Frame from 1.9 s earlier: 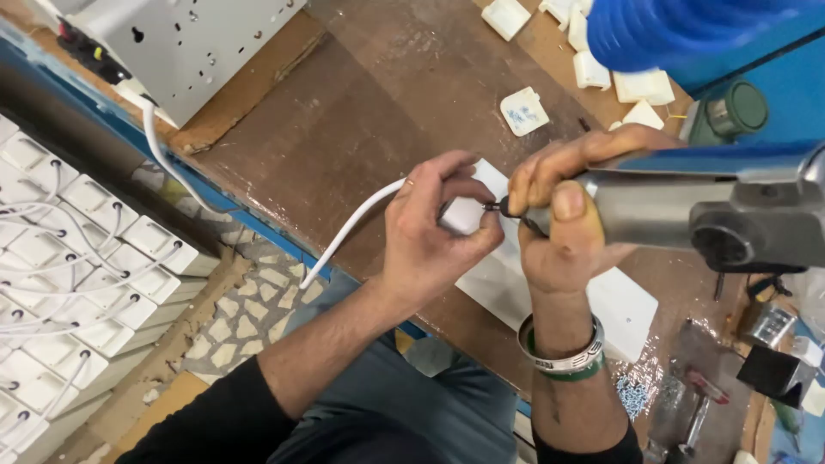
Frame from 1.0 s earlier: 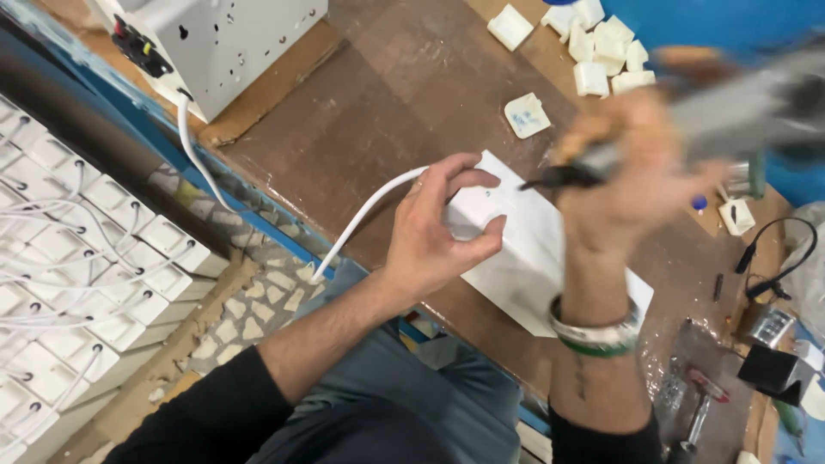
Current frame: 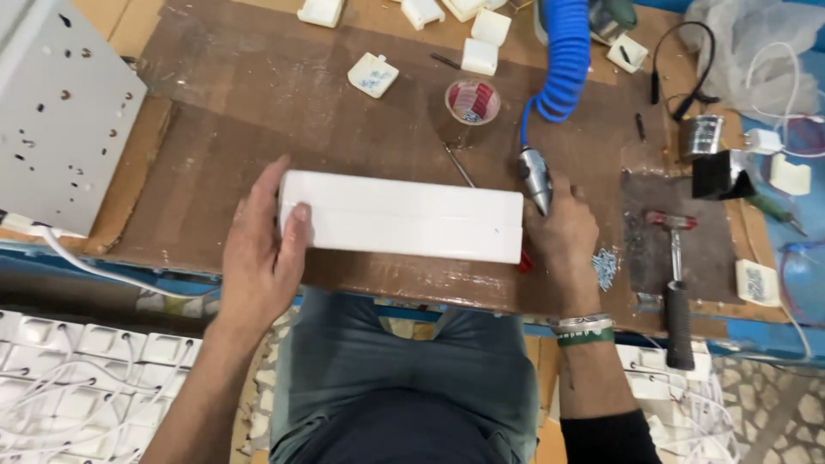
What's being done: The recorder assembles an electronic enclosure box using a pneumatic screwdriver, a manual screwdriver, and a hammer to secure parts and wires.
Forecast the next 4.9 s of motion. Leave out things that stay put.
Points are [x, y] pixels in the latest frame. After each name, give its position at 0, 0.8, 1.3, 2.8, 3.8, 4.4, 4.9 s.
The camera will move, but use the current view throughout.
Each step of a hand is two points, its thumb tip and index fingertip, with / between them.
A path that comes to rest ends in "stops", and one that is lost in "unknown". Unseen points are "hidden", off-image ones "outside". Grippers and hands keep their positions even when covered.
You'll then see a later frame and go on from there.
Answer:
white metal enclosure box: [402, 217] [393, 295] [399, 205] [397, 213] [388, 237] [364, 243] [363, 240]
red-headed hammer with black grip: [675, 277] [675, 277] [675, 277] [675, 277] [712, 247] [592, 229] [590, 291]
left hand: [300, 210]/[279, 164] [321, 321]/[290, 267] [334, 242]/[300, 138] [467, 277]/[455, 185] [444, 302]/[449, 215] [425, 308]/[437, 222] [431, 302]/[435, 215]
right hand: [526, 202]/[553, 173] [451, 325]/[464, 272] [460, 264]/[500, 183] [557, 219]/[509, 197] [708, 265]/[695, 271] [589, 265]/[590, 257] [586, 306]/[594, 272]

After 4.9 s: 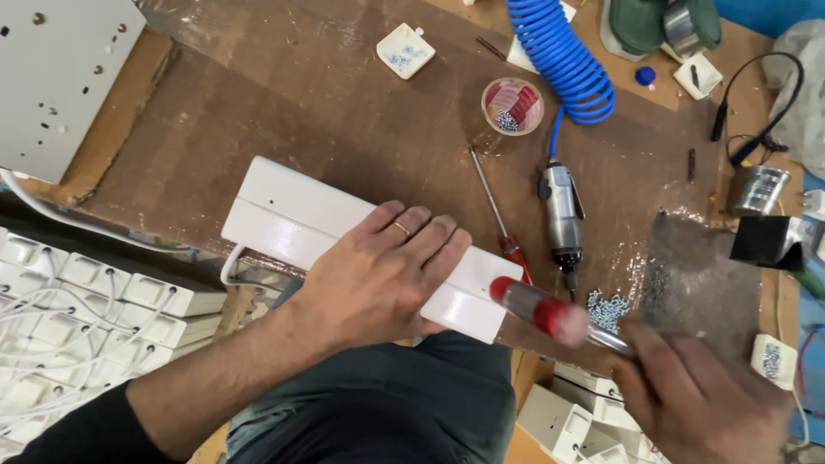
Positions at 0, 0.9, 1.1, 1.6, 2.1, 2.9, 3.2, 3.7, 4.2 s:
white metal enclosure box: [371, 250] [375, 232] [380, 220] [379, 220] [381, 227] [375, 245] [372, 224] stops
red-headed hammer with black grip: [619, 345] [561, 344] [546, 344] [534, 334] [567, 335] [631, 259] [689, 279] [700, 346] [700, 346]
left hand: [436, 326]/[459, 233] [449, 313]/[464, 214] [455, 310]/[462, 205] [453, 309]/[460, 204] [456, 313]/[465, 207] [451, 321]/[464, 228] [459, 307]/[460, 206] [465, 301]/[464, 202] [463, 299]/[470, 206]
right hand: [608, 358]/[626, 323] [539, 348]/[527, 357] [522, 349]/[505, 355] [515, 340]/[497, 346] [552, 336]/[531, 349] [638, 287]/[637, 248] [677, 293]/[694, 268] [637, 298]/[631, 278] [607, 288]/[602, 279]

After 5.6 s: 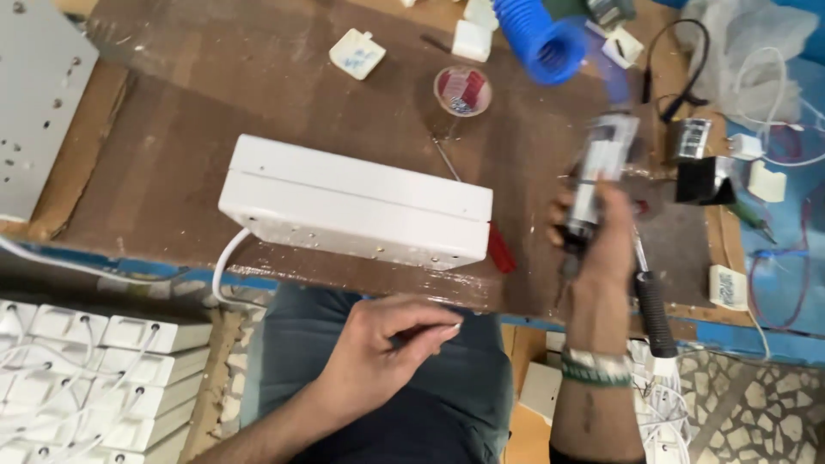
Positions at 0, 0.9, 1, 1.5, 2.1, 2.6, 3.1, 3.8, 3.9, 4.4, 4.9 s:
white metal enclosure box: [357, 202] [357, 202] [357, 202] [357, 202] [356, 202] [354, 201] [357, 198] [355, 198] [358, 198] [362, 196] [371, 217]
pneumatic screwdriver with blue coiled hose: [597, 180] [653, 270] [653, 271] [669, 158] [607, 95] [583, 89] [589, 107] [584, 109] [590, 112] [649, 98] [797, 339]
small screw: [456, 325] [464, 313] [459, 310] [472, 229] [469, 209] hidden hidden hidden hidden hidden hidden
left hand: [447, 334]/[452, 323] [451, 323]/[461, 313] [448, 319]/[457, 314] [470, 236]/[477, 186] [489, 271]/[468, 182] [487, 267]/[454, 207] [489, 263]/[460, 206] [486, 262]/[455, 201] [487, 262]/[456, 201] [493, 270]/[466, 189] [531, 338]/[543, 318]
right hand: [608, 181]/[576, 175] [624, 261]/[633, 227] [614, 271]/[621, 235] [612, 149]/[617, 136] [526, 115]/[554, 81] [488, 136]/[506, 93] [485, 145]/[510, 106] [478, 148]/[505, 115] [484, 152]/[509, 120] [523, 127]/[547, 87] [732, 307]/[733, 293]

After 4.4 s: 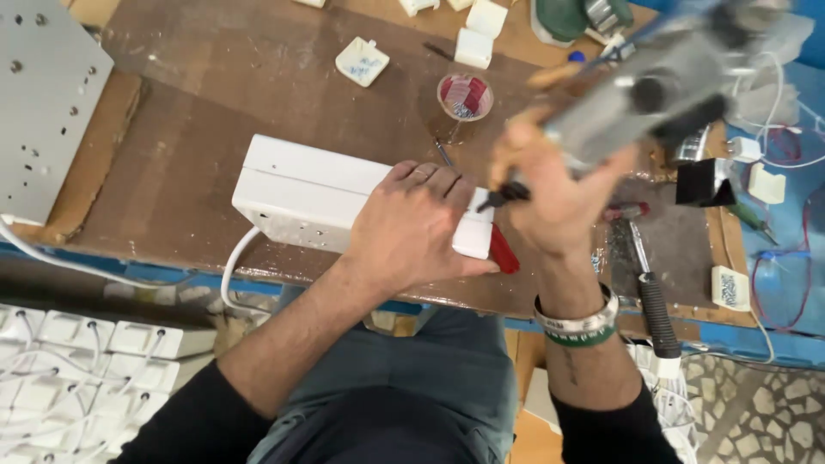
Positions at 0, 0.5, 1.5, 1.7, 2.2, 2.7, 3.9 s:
white metal enclosure box: [358, 201] [367, 222] stops
pneumatic screwdriver with blue coiled hose: [632, 103] [781, 338] [774, 364] [770, 363] [698, 372] [531, 291] [348, 46]
small screw: hidden hidden hidden hidden [508, 371] [389, 329] [244, 189]
left hand: [488, 274]/[460, 194] [526, 342]/[537, 321] [557, 258]/[557, 258] [559, 257]/[558, 257] [495, 372]/[497, 369] [372, 332]/[389, 330] [287, 224]/[215, 125]
right hand: [512, 132]/[535, 94] [725, 310]/[727, 297] [720, 348]/[731, 330] [716, 353]/[723, 335] [663, 355]/[649, 331] [503, 280]/[509, 249] [284, 42]/[301, 21]

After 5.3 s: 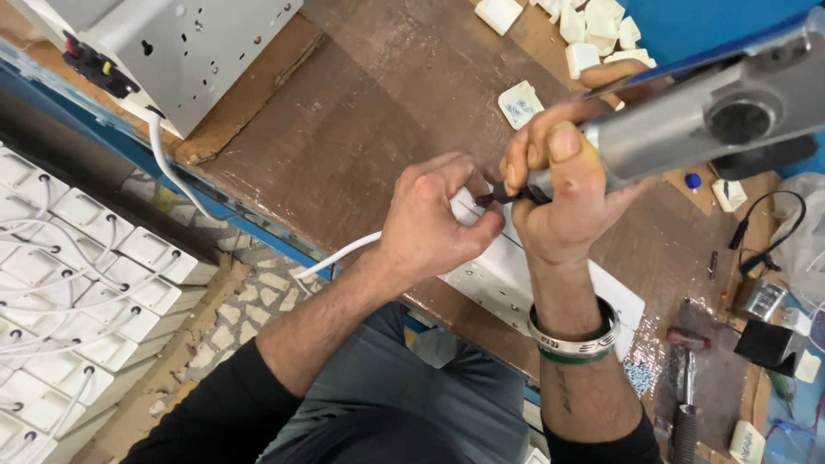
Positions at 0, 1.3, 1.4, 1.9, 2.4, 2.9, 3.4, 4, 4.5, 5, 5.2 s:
white metal enclosure box: [518, 273] [527, 264] [530, 264] [503, 249] [487, 268] [422, 322] [449, 325] [428, 298] [480, 198] [438, 200] [441, 196]
pneumatic screwdriver with blue coiled hose: [677, 131] [611, 90] [632, 89] [737, 290] [631, 254] [621, 266] stops
left hand: [491, 209]/[482, 196] [497, 202]/[493, 169] [492, 204]/[490, 154] [461, 192]/[457, 158] [451, 224]/[444, 177] [341, 296]/[315, 286] [398, 388]/[352, 272] [368, 369]/[337, 286] [435, 336]/[413, 265] [451, 310]/[412, 265] [452, 306]/[419, 267]
right hand: [558, 129]/[594, 87] [522, 104]/[541, 83] [576, 93]/[585, 80] [695, 284]/[716, 306] [621, 264]/[647, 257] [546, 367]/[494, 357] [508, 362]/[500, 346] [538, 333]/[528, 282] [580, 153]/[566, 138] [501, 189]/[538, 167] [490, 245]/[520, 238]

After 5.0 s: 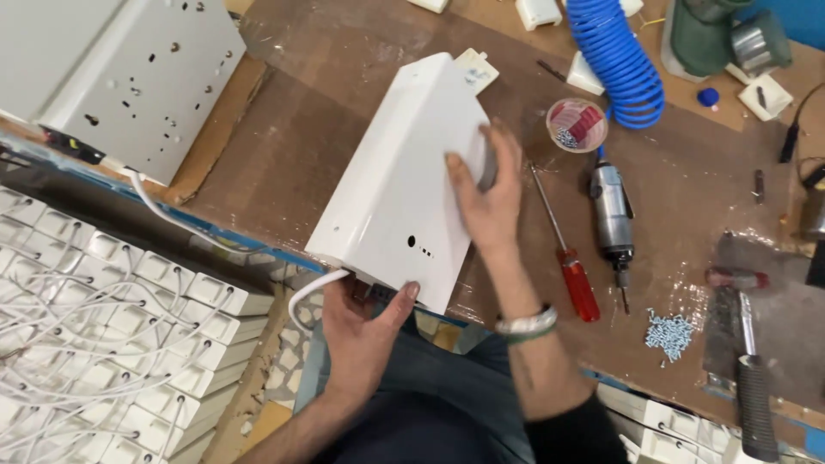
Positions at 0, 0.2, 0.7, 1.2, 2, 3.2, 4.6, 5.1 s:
white metal enclosure box: [406, 187] [411, 182] [413, 139] [401, 141] [402, 153] stops
bunch of white plastic covers: [548, 10] [548, 10] [548, 10] [548, 10] [548, 10] outside [735, 161] [735, 161]
white square plastic cover: hidden hidden hidden hidden hidden hidden [684, 175] [539, 367]
left hand: [412, 289]/[373, 253] [414, 285]/[383, 254] [411, 229]/[480, 223] [405, 273]/[456, 304] [428, 311]/[431, 299] [565, 24]/outside [459, 84]/[492, 50] [544, 380]/[544, 361]
right hand: [452, 161]/[491, 129] [455, 219]/[500, 206] [420, 232]/[444, 164] [404, 241]/[483, 179] [436, 270]/[490, 182] [613, 11]/outside [686, 209]/[692, 198] [561, 357]/[547, 343]

